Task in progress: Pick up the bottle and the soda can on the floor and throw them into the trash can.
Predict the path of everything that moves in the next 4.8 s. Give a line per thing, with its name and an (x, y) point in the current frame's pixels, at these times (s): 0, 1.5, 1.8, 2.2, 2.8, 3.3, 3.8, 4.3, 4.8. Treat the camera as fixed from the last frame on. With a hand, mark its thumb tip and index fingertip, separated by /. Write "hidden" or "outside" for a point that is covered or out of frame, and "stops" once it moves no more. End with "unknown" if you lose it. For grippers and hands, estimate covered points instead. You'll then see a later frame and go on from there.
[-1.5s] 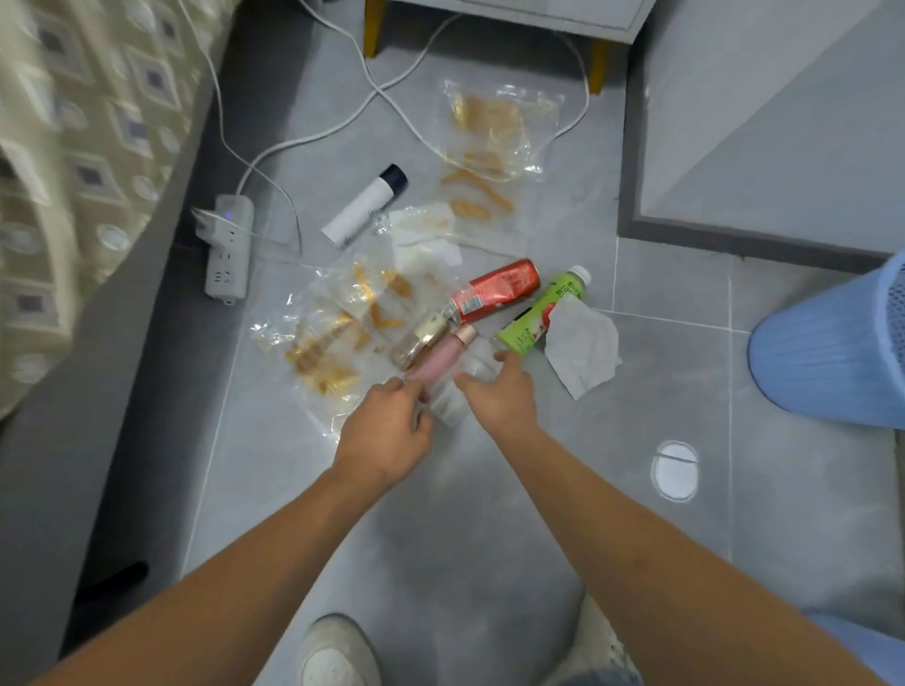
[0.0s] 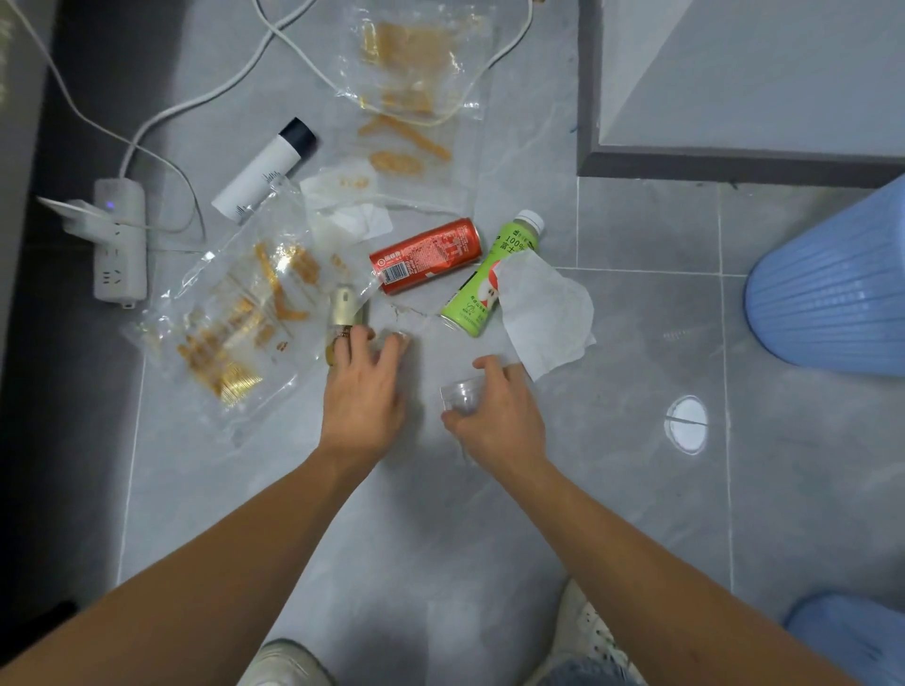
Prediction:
small pink bottle: (394, 344) hidden hidden outside outside outside outside outside hidden
small clear plastic container: (462, 399) outside (877, 262) stops
white bottle with dark cap: (264, 171) (264, 171) (264, 171) (264, 171) (285, 157) (291, 135) (687, 28) outside outside
red soda can: (426, 255) (426, 255) (426, 255) (426, 255) (418, 257) (422, 245) (893, 154) outside outside
left hand: (384, 397)/(391, 348) outside (845, 266)/(830, 267) (394, 310)/(403, 299) (295, 165)/(277, 136) (293, 147)/(284, 107) (787, 29)/outside outside outside
right hand: (448, 412)/(476, 363) outside outside (526, 309)/(528, 278) (442, 263)/(431, 225) (444, 264)/(445, 216) (901, 161)/outside outside outside

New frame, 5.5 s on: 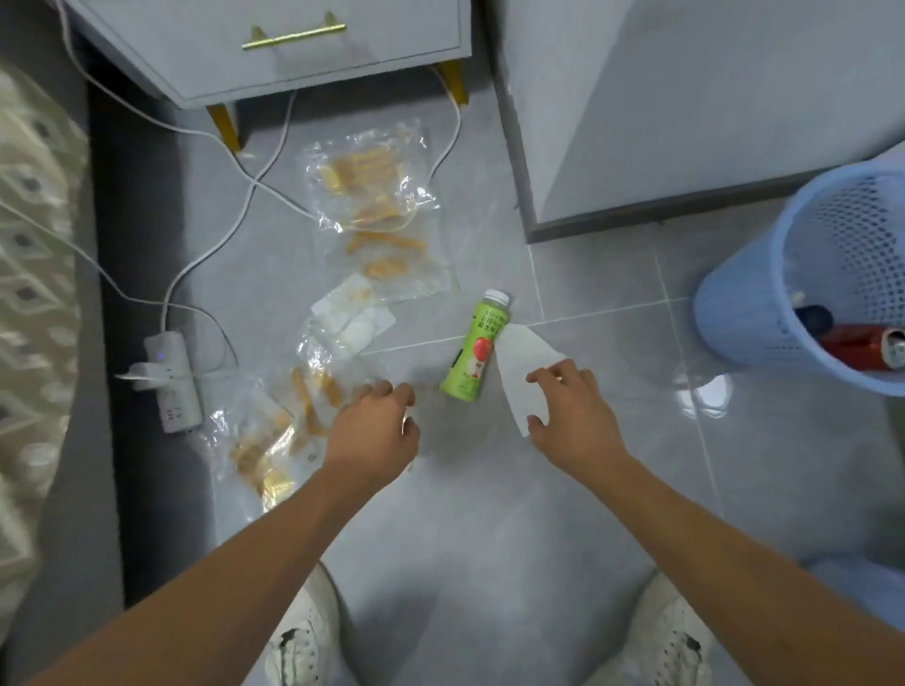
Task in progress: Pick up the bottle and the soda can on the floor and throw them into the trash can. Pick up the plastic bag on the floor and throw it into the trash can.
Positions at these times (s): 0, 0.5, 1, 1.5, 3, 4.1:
stained white tissue: (353, 313) (370, 305) (392, 342) (504, 398) hidden hidden
white tissue sheet: (525, 371) (519, 376) (516, 410) (595, 446) outside outside
clear plastic bag with gold print: (280, 421) (280, 421) (280, 421) (280, 421) (280, 421) (293, 439)
left hand: (409, 416)/(412, 399) (371, 325)/(344, 302) (367, 366)/(378, 354) (475, 415)/(513, 395) (612, 585)/(615, 568) (257, 406)/(259, 404)
right hand: (534, 417)/(534, 377) (520, 393)/(518, 351) (537, 405)/(525, 393) (607, 435)/(615, 453) (718, 589)/(712, 572) (378, 421)/(378, 409)

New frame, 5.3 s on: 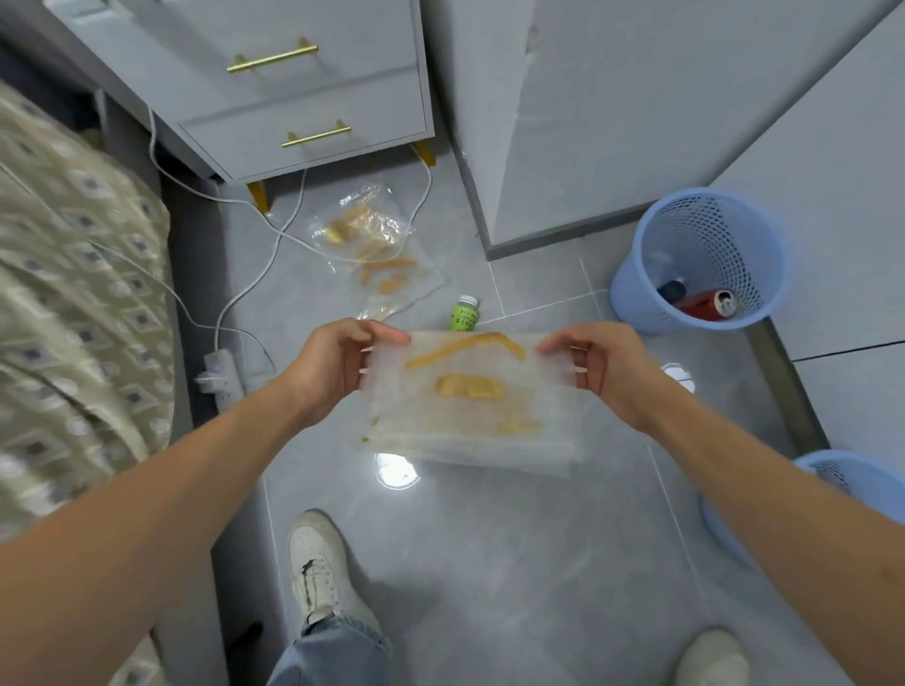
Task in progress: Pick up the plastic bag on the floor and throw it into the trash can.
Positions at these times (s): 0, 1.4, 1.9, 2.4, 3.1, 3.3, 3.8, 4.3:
clear plastic bag with gold print: (471, 396) (467, 372) (551, 403) (872, 542) (801, 536) (784, 528) (805, 534) (805, 535)
left hand: (372, 344)/(405, 343) (404, 339)/(437, 336) (515, 373)/(515, 373) (857, 550)/(863, 509) (775, 536)/(803, 501) (759, 533)/(782, 493) (786, 550)/(791, 511) (874, 546)/(864, 511)
right hand: (562, 341)/(547, 350) (549, 337)/(512, 340) (598, 398)/(595, 383) (881, 569)/outside (813, 558)/(829, 514) (798, 554)/(811, 505) (810, 563)/(829, 528) outside/(893, 512)

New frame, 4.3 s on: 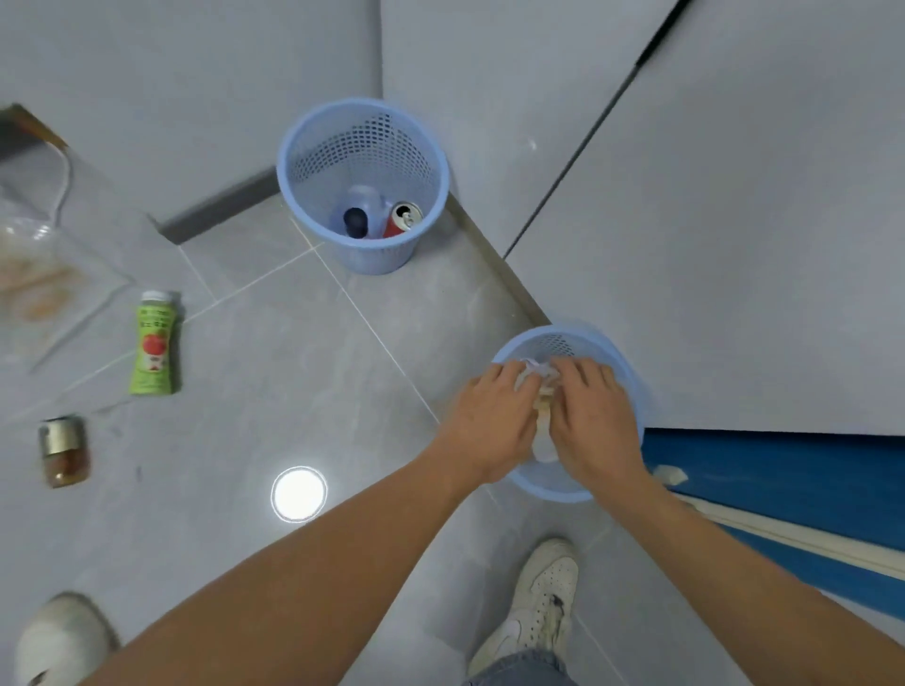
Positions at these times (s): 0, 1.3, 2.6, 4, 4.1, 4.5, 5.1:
green juice bottle: (154, 344) (153, 352) (376, 164) hidden hidden hidden (364, 202)
small amber glass bottle: (64, 451) (62, 426) hidden hidden hidden hidden hidden
clear plastic bag with gold print: (31, 283) (31, 283) (31, 283) (31, 283) (31, 283) (24, 288) outside
left hand: (532, 410)/(531, 379) (40, 417)/(29, 414) (332, 155)/(331, 140) outside outside outside outside
right hand: (562, 392)/(555, 370) (106, 315)/(123, 284) (361, 165)/(373, 137) (35, 271)/(42, 244) (47, 260)/(57, 230) (56, 244)/(57, 247) outside

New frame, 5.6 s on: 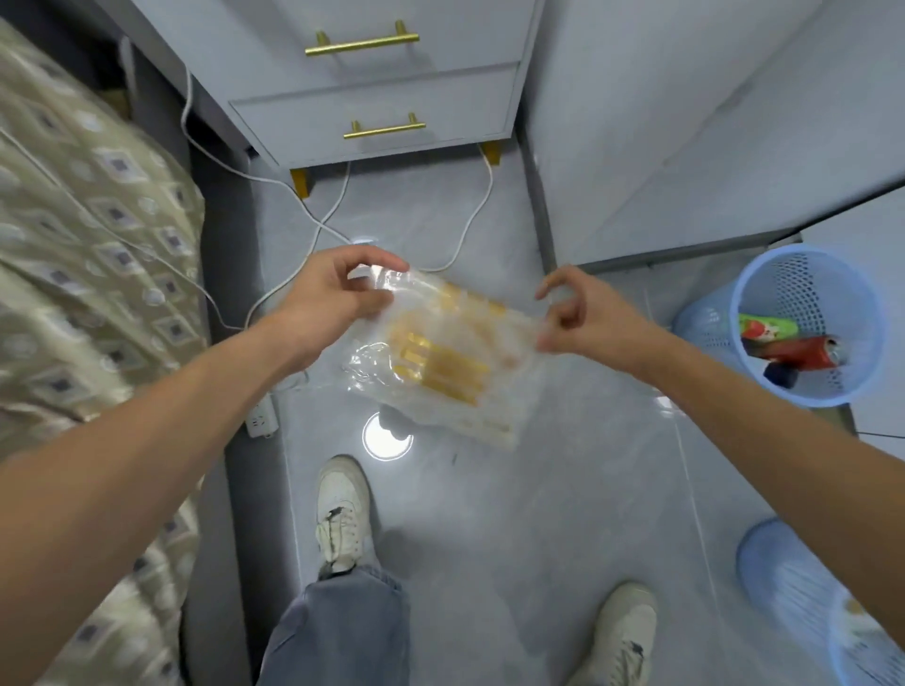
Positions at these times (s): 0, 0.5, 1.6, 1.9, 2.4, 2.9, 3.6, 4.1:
clear plastic bag with gold print: (445, 354) (508, 324) (614, 395) (779, 493) outside (860, 622) (804, 598) outside
left hand: (392, 301)/(402, 273) (462, 332)/(449, 331) (569, 358)/(586, 352) (755, 519)/(792, 453) outside (820, 619)/(872, 591) (781, 628)/(816, 579) outside
right hand: (535, 347)/(540, 309) (553, 356)/(543, 322) (670, 388)/(666, 358) (801, 543)/(832, 463) outside (859, 655)/(901, 614) (801, 621)/(808, 588) outside

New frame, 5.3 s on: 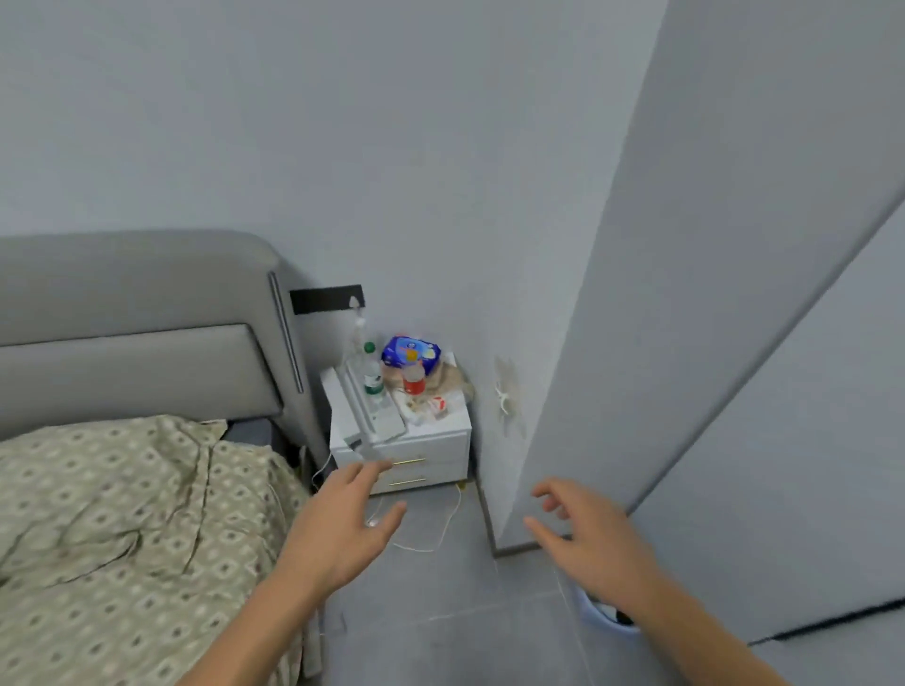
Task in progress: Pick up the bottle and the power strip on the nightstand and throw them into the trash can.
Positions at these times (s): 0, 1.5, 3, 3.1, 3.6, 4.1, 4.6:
clear bottle with green cap: (372, 373) (374, 347) (615, 546) (612, 551) (604, 564) (595, 572) (595, 572)
red-labeled bottle with yellow cap: (413, 375) (403, 361) (646, 565) (642, 565) (614, 596) stops
left hand: (406, 502)/(395, 462) (380, 352)/(372, 337) (619, 556)/(623, 537) (616, 560)/(621, 542) (601, 595)/(610, 574) (590, 551)/(593, 544) (395, 461)/(395, 460)
right hand: (528, 523)/(532, 502) (403, 367)/(406, 354) (647, 562)/(658, 554) (645, 561)/(653, 554) (619, 607)/(620, 577) (600, 560)/(598, 552) (425, 469)/(418, 464)

